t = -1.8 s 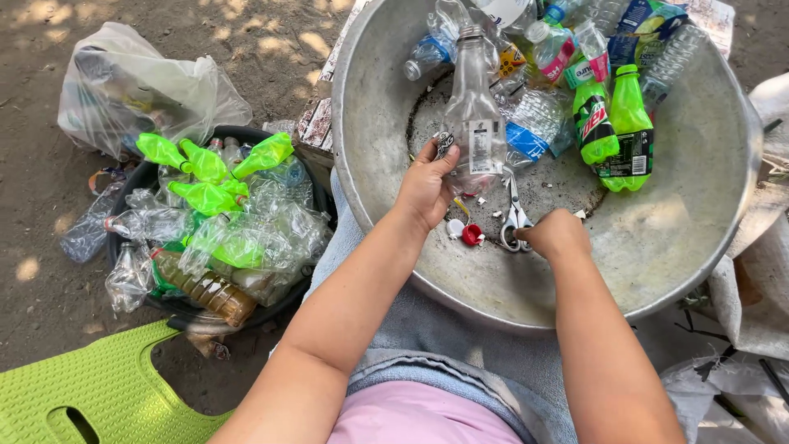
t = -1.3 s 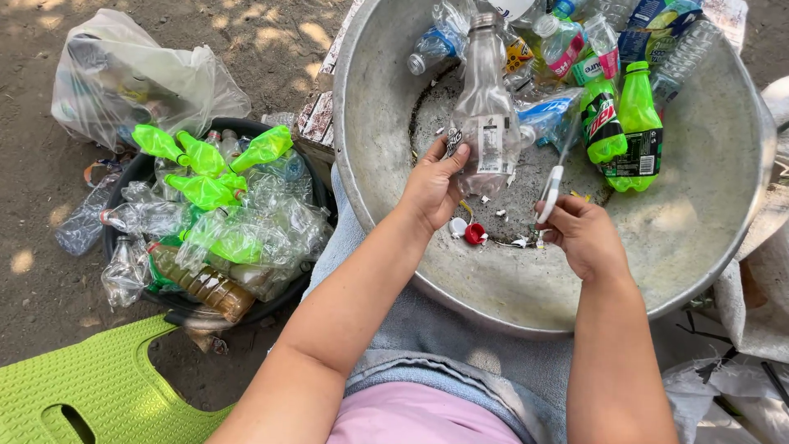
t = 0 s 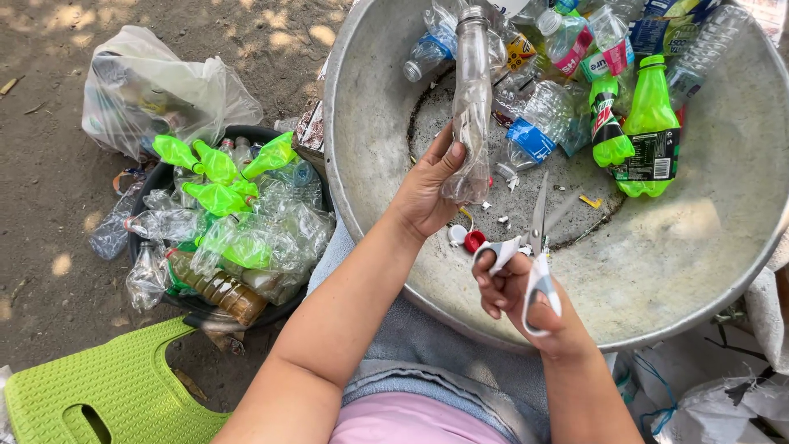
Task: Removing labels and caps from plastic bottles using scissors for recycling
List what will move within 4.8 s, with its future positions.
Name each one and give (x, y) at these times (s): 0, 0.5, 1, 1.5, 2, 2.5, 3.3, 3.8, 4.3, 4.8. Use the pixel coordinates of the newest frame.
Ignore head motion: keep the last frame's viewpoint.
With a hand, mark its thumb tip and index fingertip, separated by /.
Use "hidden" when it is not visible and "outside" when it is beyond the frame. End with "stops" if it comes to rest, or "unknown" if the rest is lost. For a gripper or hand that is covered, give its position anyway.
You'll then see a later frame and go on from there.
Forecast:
white-handled scissors: (534, 243) (507, 252) (512, 247) (518, 244) (521, 243) (531, 246) (567, 236) (644, 262) (659, 271) (637, 265)
clear long-necked bottle: (471, 109) (482, 112) (493, 118) (503, 118) (506, 119) (524, 139) (554, 165) (551, 150) (571, 202) (545, 212)
clear and white printed label: (466, 133) (475, 143) (490, 145) (499, 153) (505, 158) (517, 174) (538, 203) (557, 209) (599, 254) (580, 255)
left hand: (457, 149)/(459, 119) (467, 154)/(463, 118) (482, 177)/(474, 115) (506, 212)/(489, 130) (513, 215)/(490, 126) (513, 237)/(504, 142) (528, 265)/(526, 154) (508, 238)/(521, 154) (500, 230)/(535, 176) (536, 266)/(545, 217)
right hand: (560, 321)/(481, 257) (557, 317)/(462, 282) (533, 300)/(478, 282) (523, 292)/(485, 282) (533, 292)/(500, 294) (545, 305)/(499, 294) (601, 287)/(528, 285) (608, 283)/(588, 234) (572, 243)/(633, 256) (556, 264)/(600, 241)

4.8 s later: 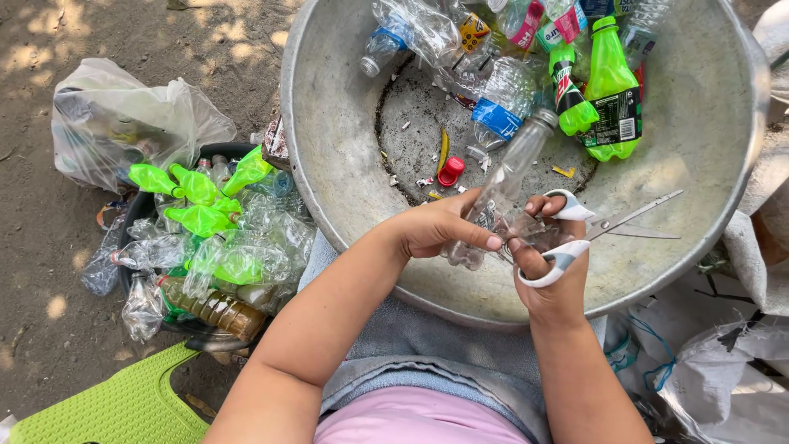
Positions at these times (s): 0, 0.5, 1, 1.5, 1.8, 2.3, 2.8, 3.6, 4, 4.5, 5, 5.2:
white-handled scissors: (592, 231) (669, 200) (540, 212) (612, 212) (598, 224) (563, 213) (537, 218) (510, 221) (512, 218) (517, 213) (581, 218) (578, 239)
clear long-necked bottle: (503, 191) (424, 151) (376, 139) (402, 146) stops
clear and white printed label: (524, 229) (551, 167) (486, 270) stops
small clear water bottle: (503, 104) (503, 104) (503, 104) (515, 110) (521, 114) (512, 208) (456, 158) (494, 177) (496, 179) (497, 188) (485, 180) (501, 198)
blue bottle label: (496, 118) (496, 118) (496, 118) (504, 128) (513, 116) (510, 202) (456, 145) (497, 169) (501, 172) (503, 183) (491, 167) (506, 187)
left hand: (500, 246)/(507, 196) (422, 196)/(461, 155) (444, 161)/(351, 138) (500, 156)/(471, 133) (481, 131)/(467, 99) (491, 187)/(471, 140) (451, 182)/(437, 146) (480, 206)/(470, 162) (481, 210)/(473, 164) (483, 215)/(482, 171) (471, 202)/(467, 164) (484, 215)/(485, 179)
right hand: (516, 242)/(556, 212) (606, 215)/(650, 195) (510, 256)/(543, 206) (531, 239)/(603, 199) (524, 242)/(593, 201) (510, 218)/(559, 198) (553, 253)/(488, 249) (513, 244)/(495, 262) (519, 248)/(495, 261) (520, 244)/(498, 257) (542, 256)/(539, 216) (506, 237)/(569, 223)

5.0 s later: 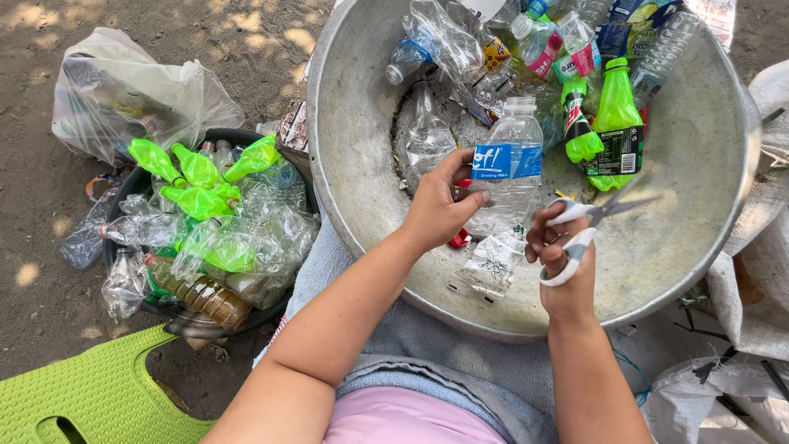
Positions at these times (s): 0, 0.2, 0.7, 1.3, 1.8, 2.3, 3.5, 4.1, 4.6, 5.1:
white-handled scissors: (592, 215) (585, 236) (600, 235) (622, 227) (588, 214) (591, 209) (580, 207) (581, 208) (575, 211) (572, 213)
small clear water bottle: (508, 166) (523, 185) (541, 204) (530, 211) (422, 144) (494, 91) stops
blue bottle label: (507, 162) (519, 183) (524, 206) (532, 211) (499, 224) stops
crumpled clear water bottle: (413, 51) (413, 51) (413, 51) (413, 51) (413, 51) (413, 51) (413, 51) (413, 51) (421, 53) (429, 55)
clear unlabelled bottle: hidden (505, 90) (505, 90) (505, 90) (505, 90) (503, 87) (445, 169) (420, 194) stops
large flattened clear bottle: (446, 39) (446, 39) (446, 39) (446, 39) (446, 39) (446, 39) (446, 39) (460, 31) (494, 76) (425, 164)
left hand: (485, 192)/(486, 155) (497, 206)/(501, 172) (499, 225)/(510, 188) (486, 199)/(504, 164) (393, 160)/(381, 146) (501, 121)/(489, 77) (475, 162)/(473, 130) (483, 90)/(486, 83) (444, 67)/(450, 50) (426, 71)/(403, 67)
right hand: (553, 246)/(549, 212) (516, 228)/(578, 220) (547, 220)/(592, 222) (551, 224)/(586, 211) (539, 235)/(572, 214) (545, 222)/(558, 203) (529, 219)/(556, 201) (530, 229)/(550, 201) (531, 229)/(549, 207) (529, 233)/(547, 211)

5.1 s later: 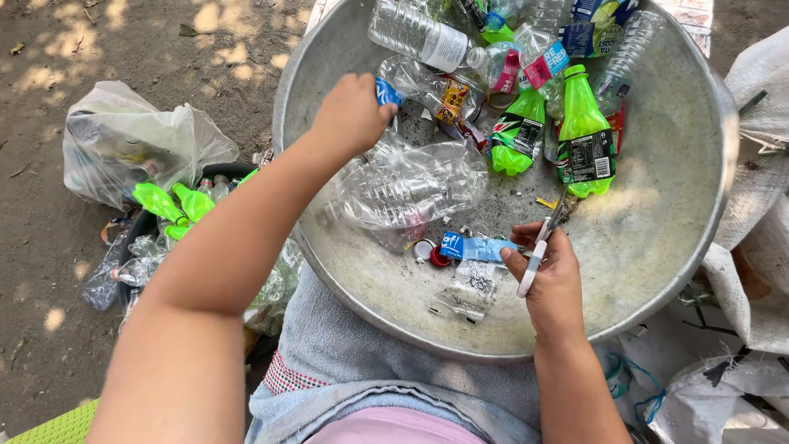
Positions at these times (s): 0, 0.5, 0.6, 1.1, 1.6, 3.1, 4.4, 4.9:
white-handled scissors: (546, 232) (550, 228) (555, 223) (544, 237) (559, 243) (471, 285) (496, 280) (510, 271)
crumpled clear water bottle: (397, 86) (376, 72) (367, 50) (492, 210) (485, 216) (442, 179) (479, 204) (485, 202)
blue bottle label: (387, 92) (375, 62) (366, 45) (493, 203) (484, 207) (443, 195) (479, 222) (484, 219)
left hand: (390, 105)/(368, 104) (354, 57)/(340, 49) (345, 34)/(331, 13) (517, 199)/(486, 155) (473, 212)/(470, 200) (475, 239)/(442, 186) (500, 268)/(470, 204) (498, 264)/(468, 197)
right hand: (506, 255)/(521, 231) (508, 252)/(526, 225) (512, 249)/(528, 225) (497, 252)/(538, 231) (502, 253)/(533, 241) (491, 341)/(455, 328) (523, 344)/(478, 331) (554, 336)/(486, 331)

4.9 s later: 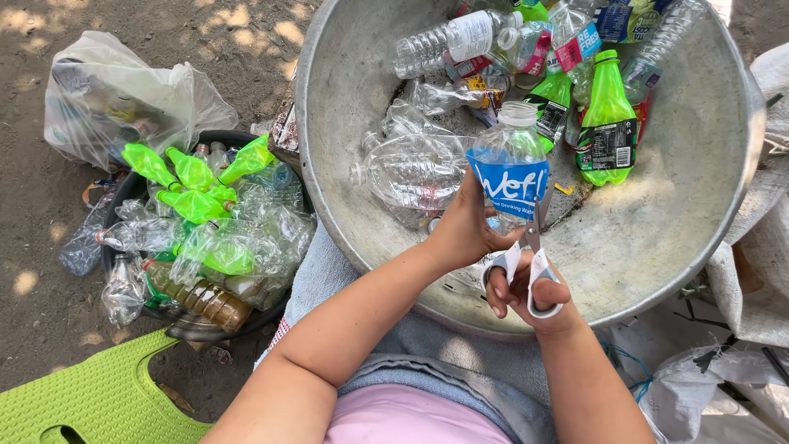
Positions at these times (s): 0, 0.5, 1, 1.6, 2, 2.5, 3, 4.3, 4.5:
white-handled scissors: (533, 237) (573, 234) (629, 239) (625, 231) (629, 228) (584, 218) (603, 238) (509, 213) (515, 212)
crumpled clear water bottle: (510, 169) (520, 176) (539, 191) (529, 184) (427, 111) (378, 143) (374, 126) stops
blue bottle label: (509, 185) (515, 197) (547, 206) (548, 195) (537, 178) (498, 239) stops
clear bottle with orange label: (475, 94) (475, 94) (475, 94) (475, 94) (475, 94) (475, 94) (477, 95) (497, 141) (499, 146)
left hand: (518, 231)/(494, 163) (513, 233)/(482, 160) (498, 239)/(515, 168) (483, 181)/(490, 193) (399, 135)/(409, 141) (385, 175)/(348, 128) (460, 98)/(451, 91) (470, 195)/(478, 175) (472, 200)/(479, 179)
right hand: (576, 298)/(501, 296) (608, 301)/(528, 285) (552, 223)/(594, 228) (551, 222)/(591, 223) (551, 227)/(592, 224) (546, 254)/(592, 218) (554, 226)/(606, 222) (524, 249)/(462, 259) (531, 249)/(466, 254)

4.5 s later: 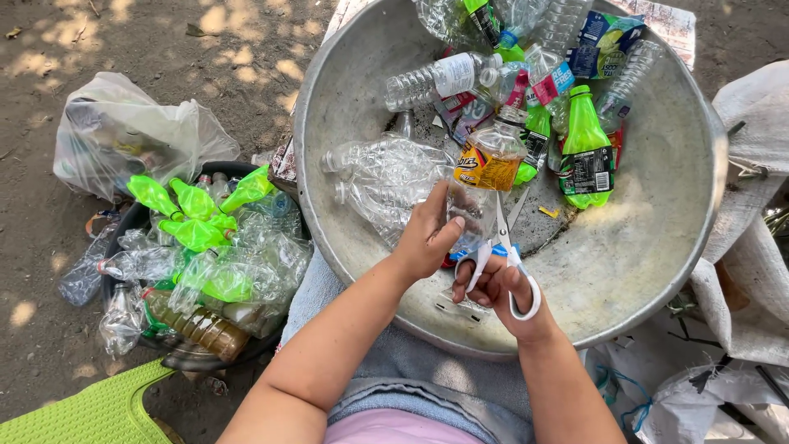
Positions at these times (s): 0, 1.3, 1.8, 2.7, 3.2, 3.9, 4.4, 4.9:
white-handled scissors: (503, 233) (464, 221) (491, 229) (508, 235) (512, 231) (515, 228) (521, 230) (572, 254)
clear bottle with orange label: (485, 173) (673, 300) (504, 124) (497, 180) (501, 177) (502, 183) (496, 184) (515, 214)
left hand: (461, 223)/(468, 203) (621, 324)/(655, 311) (480, 168)/(490, 139) (478, 207)/(481, 183) (492, 215)/(490, 188) (491, 217)/(491, 191) (483, 210)/(485, 188) (495, 237)/(495, 222)
right hand: (519, 268)/(459, 275) (468, 259)/(498, 246) (485, 257)/(514, 257) (505, 265)/(478, 274) (501, 258)/(492, 274) (504, 253)/(498, 275) (513, 251)/(503, 275) (500, 244)/(554, 238)

